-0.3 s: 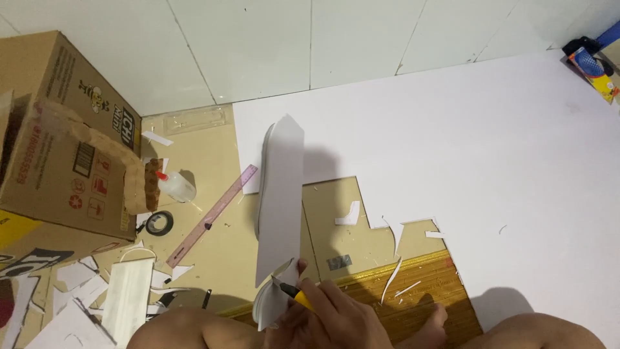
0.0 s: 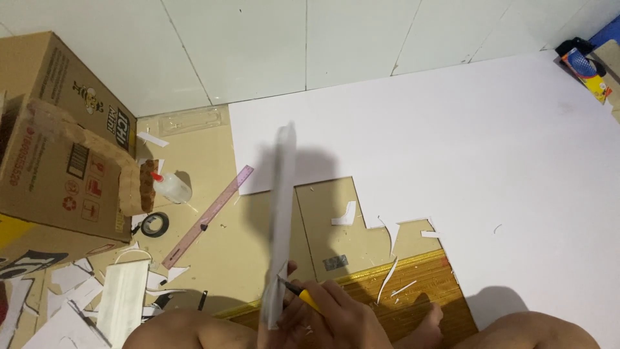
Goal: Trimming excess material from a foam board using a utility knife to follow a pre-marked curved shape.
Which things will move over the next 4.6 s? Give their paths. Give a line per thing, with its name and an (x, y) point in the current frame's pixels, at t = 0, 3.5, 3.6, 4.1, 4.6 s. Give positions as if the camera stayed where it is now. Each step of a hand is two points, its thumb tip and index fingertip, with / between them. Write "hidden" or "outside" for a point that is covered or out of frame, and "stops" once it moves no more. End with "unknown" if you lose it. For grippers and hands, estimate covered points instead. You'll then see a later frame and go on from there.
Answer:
white foam board piece with curved raised strips: (281, 228) (364, 252) (369, 256) (364, 257) (361, 255)
left hand: (279, 287)/(293, 264) (289, 288)/(297, 305) (290, 290)/(300, 307) (291, 298)/(306, 307) (287, 300)/(302, 308)

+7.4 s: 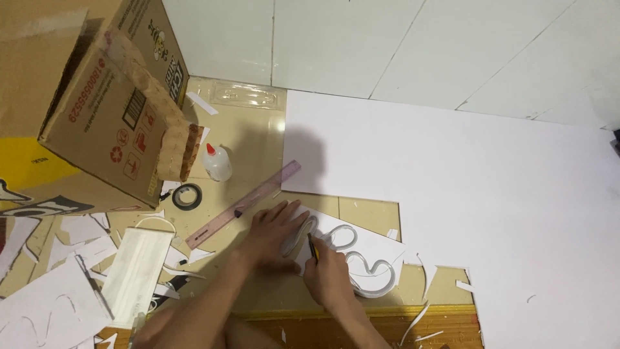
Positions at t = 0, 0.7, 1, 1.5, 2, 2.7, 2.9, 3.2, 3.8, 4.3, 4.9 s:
white foam board piece with curved raised strips: (341, 252) (342, 249) (342, 248) (343, 255) (342, 258) (344, 258) (343, 257) (343, 258) (337, 257) (366, 260) (374, 254)
yellow utility knife: (314, 251) (329, 254) (341, 261) (344, 285) (343, 318) (362, 344) outside outside outside stops
left hand: (294, 273)/(307, 214) (293, 272)/(307, 214) (293, 272)/(307, 214) (291, 280)/(308, 218) (291, 281)/(309, 219) (290, 280)/(309, 217) (290, 280)/(310, 217) (306, 270)/(314, 213) (325, 262)/(299, 227) (337, 280)/(308, 264) (339, 291)/(330, 285)
right hand: (317, 264)/(313, 242) (322, 270)/(315, 247) (327, 270)/(314, 252) (322, 281)/(315, 259) (316, 304)/(312, 279) (318, 319)/(312, 289) (316, 325)/(310, 296) outside/(355, 314) (337, 337)/(340, 316) (358, 329)/(356, 310) (382, 330)/(375, 314)

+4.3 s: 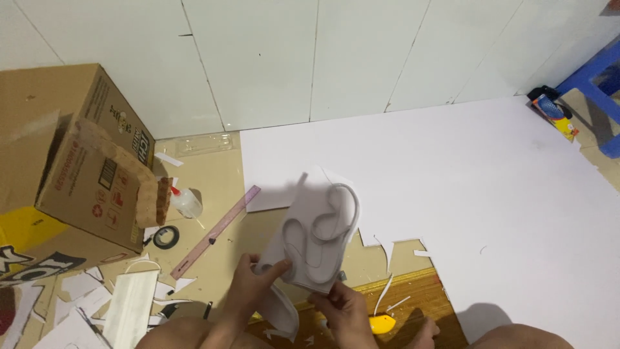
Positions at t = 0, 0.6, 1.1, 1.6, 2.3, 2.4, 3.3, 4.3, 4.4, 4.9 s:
white foam board piece with curved raised strips: (310, 244) (313, 237) (305, 252) (280, 261) (288, 252) (292, 254) (292, 241) stops
yellow utility knife: (376, 325) (376, 325) (376, 325) (376, 325) (349, 320) (345, 315) (262, 261) (270, 271) (271, 270) (282, 268)
triangular white foam offcut: hidden hidden (330, 297) (276, 253) (205, 194) stops
left hand: (284, 264)/(265, 262) (288, 273)/(284, 273) (293, 293)/(289, 267) (260, 294)/(256, 266) (270, 243)/(277, 237) (274, 243)/(278, 239) (271, 259)/(267, 231) (273, 260)/(272, 235) stops
right hand: (314, 302)/(312, 288) (330, 295)/(325, 286) (335, 299)/(334, 302) (319, 260)/(320, 245) (356, 334)/(348, 319) (354, 329)/(343, 314) (288, 277)/(277, 263) (286, 283)/(278, 272) (286, 284)/(278, 272) (296, 285)/(283, 271)

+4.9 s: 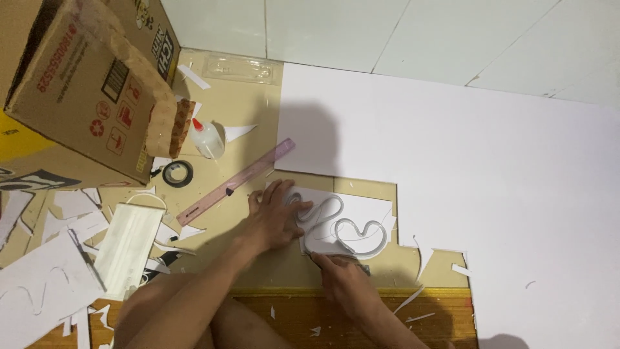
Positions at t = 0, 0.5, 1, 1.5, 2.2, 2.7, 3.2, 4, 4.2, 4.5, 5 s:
white foam board piece with curved raised strips: (331, 221) (330, 224) (333, 233) (357, 223) (354, 242) (347, 251) (332, 246) (325, 227) (323, 226) (322, 225) (319, 220)
yellow utility knife: (320, 258) (351, 280) (336, 340) outside outside (346, 336) (341, 330) (340, 319) (339, 318) (341, 315) (344, 321)
left hand: (301, 234)/(309, 205) (300, 236)/(312, 195) (321, 241)/(315, 197) (351, 244)/(319, 202) (356, 262)/(314, 234) (326, 239)/(317, 240) (300, 234)/(310, 236) (267, 222)/(270, 207) (266, 240)/(266, 218) (273, 243)/(263, 220) (267, 236)/(268, 229)
right hand: (326, 274)/(314, 254) (349, 342)/(349, 284) (336, 343)/(332, 324) (352, 299)/(350, 281) (429, 321)/(415, 333) outside/(349, 316) (344, 342)/(345, 321) (349, 318)/(348, 313) (348, 317)/(348, 312) (341, 327)/(348, 311) (346, 334)/(350, 319)

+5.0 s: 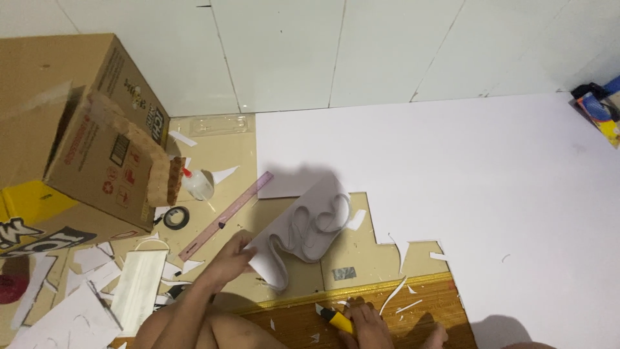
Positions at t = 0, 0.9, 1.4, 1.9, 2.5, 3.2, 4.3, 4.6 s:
white foam board piece with curved raised strips: (298, 231) (310, 228) (307, 230) (308, 229) (310, 229) (307, 227) (292, 240) (299, 247)
yellow utility knife: (340, 322) (395, 289) (374, 269) (372, 270) (372, 278) (369, 319) (375, 295) (388, 293)
left hand: (255, 251)/(256, 246) (329, 280)/(320, 250) (352, 269)/(354, 249) (352, 269)/(355, 249) (353, 271)/(357, 252) (347, 260)/(346, 254) (263, 247)/(265, 235) (281, 220)/(285, 219)
right hand: (343, 334)/(346, 320) (393, 301)/(392, 280) (375, 281)/(374, 263) (374, 284)/(374, 273) (370, 289)/(372, 269) (383, 334)/(374, 310) (364, 306)/(361, 307) (374, 299)/(370, 299)

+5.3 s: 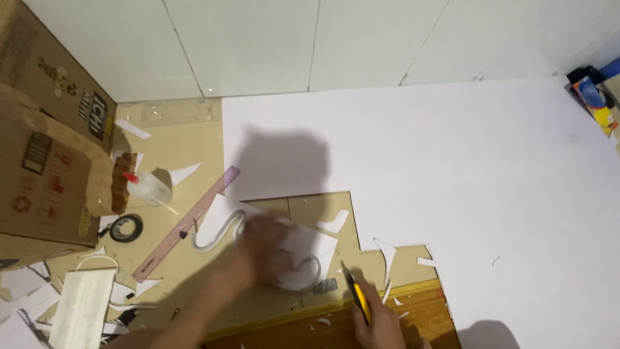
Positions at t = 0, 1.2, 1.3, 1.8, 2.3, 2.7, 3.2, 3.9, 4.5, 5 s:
white foam board piece with curved raised strips: (266, 242) (246, 259) (247, 259) (245, 260) (246, 260) (246, 261) (249, 260) stops
yellow utility knife: (359, 299) (322, 273) (322, 273) (318, 271) (317, 273) (320, 279) (317, 289) (316, 297) (305, 305) (304, 307)
left hand: (291, 255)/(288, 226) (299, 295)/(290, 261) (299, 296)/(290, 261) (299, 297)/(291, 260) (300, 297)/(296, 256) (299, 298)/(297, 256) (301, 298)/(299, 257) (304, 296)/(302, 256) (301, 287)/(302, 256) (303, 287)/(305, 258)
right hand: (357, 311)/(359, 283) (326, 283)/(319, 270) (326, 282)/(320, 270) (326, 281)/(322, 270) (325, 281)/(321, 275) (325, 287)/(321, 285) (318, 305)/(317, 290) (317, 311)/(316, 304) (294, 336)/(303, 329) (292, 325)/(304, 323)

